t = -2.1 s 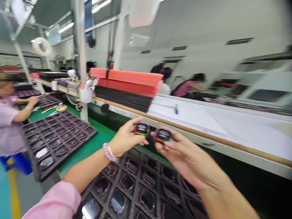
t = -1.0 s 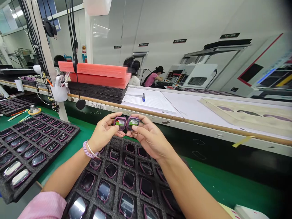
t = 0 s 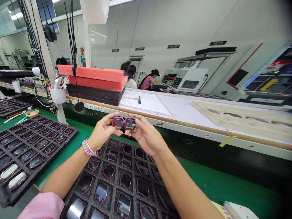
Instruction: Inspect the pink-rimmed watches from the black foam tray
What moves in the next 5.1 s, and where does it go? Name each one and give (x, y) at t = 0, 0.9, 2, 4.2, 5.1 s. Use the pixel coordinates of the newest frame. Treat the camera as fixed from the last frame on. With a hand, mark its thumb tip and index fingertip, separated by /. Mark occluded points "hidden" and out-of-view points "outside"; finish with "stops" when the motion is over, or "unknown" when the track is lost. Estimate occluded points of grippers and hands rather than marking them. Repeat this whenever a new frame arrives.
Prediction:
pink-rimmed smartwatch: (118, 122) (130, 89) (124, 106) (88, 102) (103, 140)
pink-rimmed smartwatch: (130, 123) (150, 88) (140, 107) (151, 118) (113, 142)
left hand: (118, 129)/(121, 112) (136, 97)/(133, 75) (128, 112)/(127, 96) (85, 99)/(85, 91) (104, 143)/(105, 135)
right hand: (133, 118)/(129, 115) (148, 97)/(148, 79) (139, 113)/(138, 100) (159, 117)/(150, 115) (111, 146)/(111, 139)

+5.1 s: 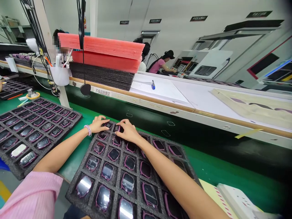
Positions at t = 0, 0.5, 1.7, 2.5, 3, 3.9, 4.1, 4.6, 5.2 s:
pink-rimmed smartwatch: hidden hidden (156, 127) (149, 130) stops
left hand: (109, 129)/(109, 121) (134, 133)/(129, 131) (145, 126)/(137, 120) (137, 129)/(139, 119) stops
right hand: (116, 132)/(116, 125) (143, 132)/(147, 136) (159, 133)/(147, 122) (154, 134)/(146, 123) (155, 135)/(146, 124) (154, 134)/(145, 124) (154, 135)/(146, 125) stops

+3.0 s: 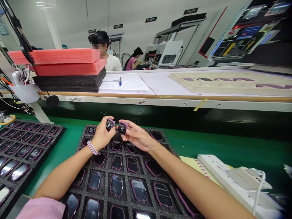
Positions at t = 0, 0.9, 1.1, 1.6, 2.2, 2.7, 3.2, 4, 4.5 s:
pink-rimmed smartwatch: (110, 124) (110, 125) (110, 124) (111, 125) (109, 126) (112, 126) stops
left hand: (113, 128)/(113, 119) (113, 128)/(113, 119) (113, 128)/(113, 119) (115, 129)/(114, 120) (113, 129)/(113, 120) (110, 120)/(114, 119) (114, 126)/(116, 120) (116, 128)/(116, 121) (116, 131)/(115, 120)
right hand: (125, 131)/(119, 122) (125, 130)/(119, 122) (125, 131)/(119, 122) (126, 130)/(120, 122) (127, 131)/(121, 122) (127, 124)/(121, 121) (126, 129)/(122, 121) (125, 130)/(123, 122) (124, 131)/(122, 120)

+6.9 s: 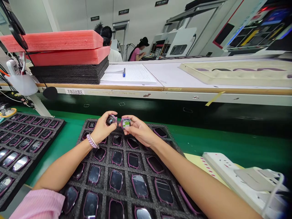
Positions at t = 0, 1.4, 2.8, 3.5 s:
pink-rimmed smartwatch: (111, 120) (117, 121) (117, 121) (118, 123)

